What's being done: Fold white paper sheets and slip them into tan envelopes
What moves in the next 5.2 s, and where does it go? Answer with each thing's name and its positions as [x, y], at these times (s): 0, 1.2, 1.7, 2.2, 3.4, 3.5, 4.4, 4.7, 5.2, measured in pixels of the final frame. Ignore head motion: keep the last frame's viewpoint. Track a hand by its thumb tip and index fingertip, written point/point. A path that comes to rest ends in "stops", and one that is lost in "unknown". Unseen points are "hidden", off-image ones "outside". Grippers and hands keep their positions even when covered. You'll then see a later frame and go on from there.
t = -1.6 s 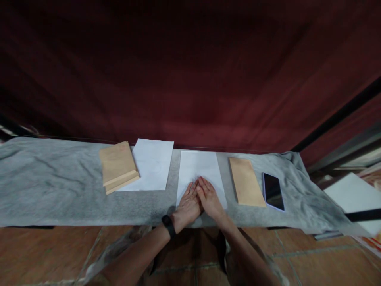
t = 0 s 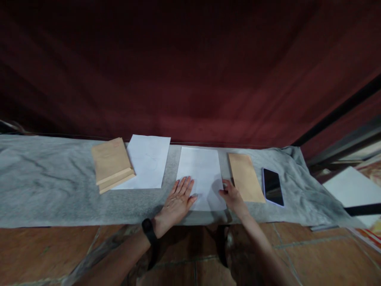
left hand: [195, 198]/[194, 182] [186, 184]/[180, 172] [196, 167]/[199, 157] [194, 163]/[195, 154] [196, 172]/[198, 162] [197, 174]/[199, 163] [189, 175]/[190, 164] [193, 184]/[195, 173] [178, 181]/[181, 173]
right hand: [221, 191]/[220, 182] [207, 189]/[214, 177] [202, 160]/[200, 155] [198, 160]/[199, 153] [197, 161]/[196, 155] [199, 161]/[198, 154] [206, 170]/[208, 160] [202, 180]/[203, 169] [214, 180]/[217, 170]

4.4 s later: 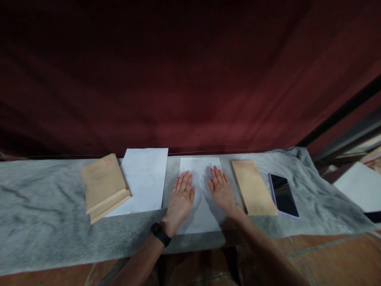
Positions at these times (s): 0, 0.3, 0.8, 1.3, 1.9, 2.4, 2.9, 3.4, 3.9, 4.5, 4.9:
white paper sheet: [201, 194] [201, 194] [201, 194] [202, 194] [202, 194] [201, 180] [198, 189] stops
left hand: [192, 190]/[191, 177] [197, 201]/[198, 187] [180, 199]/[183, 188] [181, 197]/[177, 192] [182, 200]/[179, 196] [175, 191]/[175, 183] [177, 196]/[176, 204] [184, 192]/[184, 195] [198, 192]/[200, 177] [189, 187]/[184, 176] [185, 189]/[180, 177]
right hand: [209, 182]/[210, 171] [206, 194]/[206, 181] [219, 193]/[221, 180] [225, 193]/[218, 183] [236, 202]/[218, 187] [222, 189]/[220, 193] [223, 190]/[224, 192] [221, 187]/[221, 185] [195, 186]/[194, 176] [204, 185]/[207, 174] [210, 186]/[217, 174]

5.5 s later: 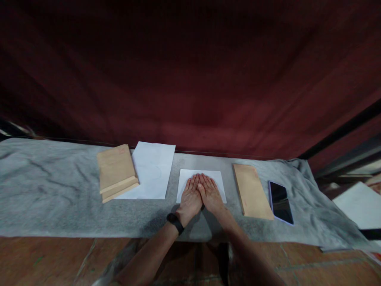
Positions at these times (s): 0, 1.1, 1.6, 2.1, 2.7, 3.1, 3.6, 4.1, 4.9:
white paper sheet: [201, 184] [201, 184] [201, 184] [201, 184] [201, 184] [201, 184] [199, 185] [203, 170] [198, 192]
left hand: [200, 192]/[204, 177] [187, 184]/[183, 173] [186, 183]/[182, 172] [200, 186]/[199, 176] [195, 183]/[193, 172] [185, 182]/[183, 173] [185, 180]/[183, 176] [186, 168]/[192, 172] [182, 185]/[183, 168]
right hand: [200, 186]/[198, 176] [212, 186]/[219, 175] [209, 191]/[214, 178] [203, 186]/[200, 176] [204, 185]/[207, 175] [208, 190]/[211, 178] [208, 190]/[212, 179] [214, 180]/[209, 172] [220, 193]/[219, 185]

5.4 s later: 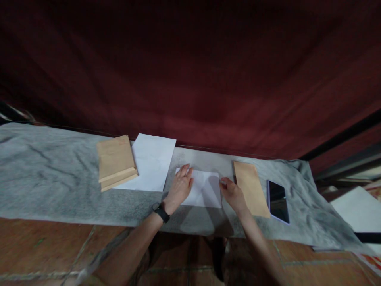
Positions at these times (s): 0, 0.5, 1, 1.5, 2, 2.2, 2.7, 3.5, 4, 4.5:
left hand: [190, 179]/[192, 169] [196, 187]/[198, 175] [190, 185]/[188, 173] [186, 186]/[183, 173] [194, 197]/[199, 182] [192, 196]/[195, 181] [187, 185]/[184, 172] [200, 182]/[198, 171] [197, 185]/[194, 172] [197, 197]/[201, 183]
right hand: [220, 184]/[219, 179] [198, 185]/[196, 175] [200, 186]/[204, 174] [209, 188]/[216, 176] [197, 196]/[198, 181] [198, 196]/[201, 181] [207, 194]/[213, 180] [210, 194]/[217, 181] [211, 188]/[215, 177] [198, 187]/[196, 177]

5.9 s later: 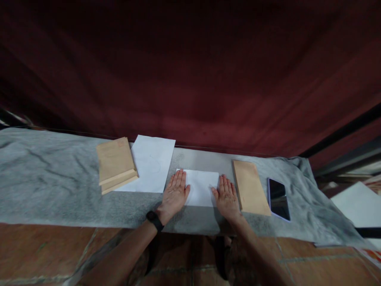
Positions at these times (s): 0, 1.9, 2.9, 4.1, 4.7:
white paper sheet: [199, 188] [196, 187] [209, 169] [203, 186] [202, 185]
left hand: [188, 186]/[185, 174] [184, 179]/[180, 168] [192, 173]/[191, 174] [192, 189]/[187, 192] [189, 187]/[187, 182]
right hand: [213, 190]/[221, 177] [193, 208]/[198, 187] [221, 176]/[219, 173] [215, 193]/[212, 188] [215, 189]/[216, 188]

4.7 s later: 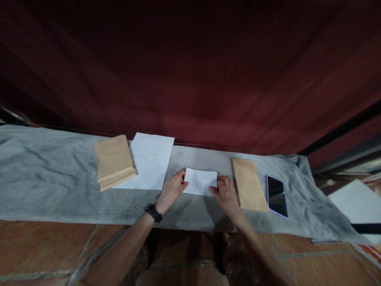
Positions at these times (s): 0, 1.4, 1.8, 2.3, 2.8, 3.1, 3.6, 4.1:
left hand: [188, 184]/[186, 180] [211, 191]/[203, 175] [205, 191]/[198, 174] [204, 190]/[197, 175] [196, 186]/[194, 173] [195, 184]/[190, 172] [193, 184]/[187, 171] [190, 185]/[187, 171]
right hand: [213, 186]/[215, 185] [210, 190]/[208, 177] [212, 190]/[213, 176] [214, 188]/[215, 175] [203, 190]/[205, 177] [207, 188]/[210, 175] [211, 187]/[214, 175] [211, 186]/[214, 175]

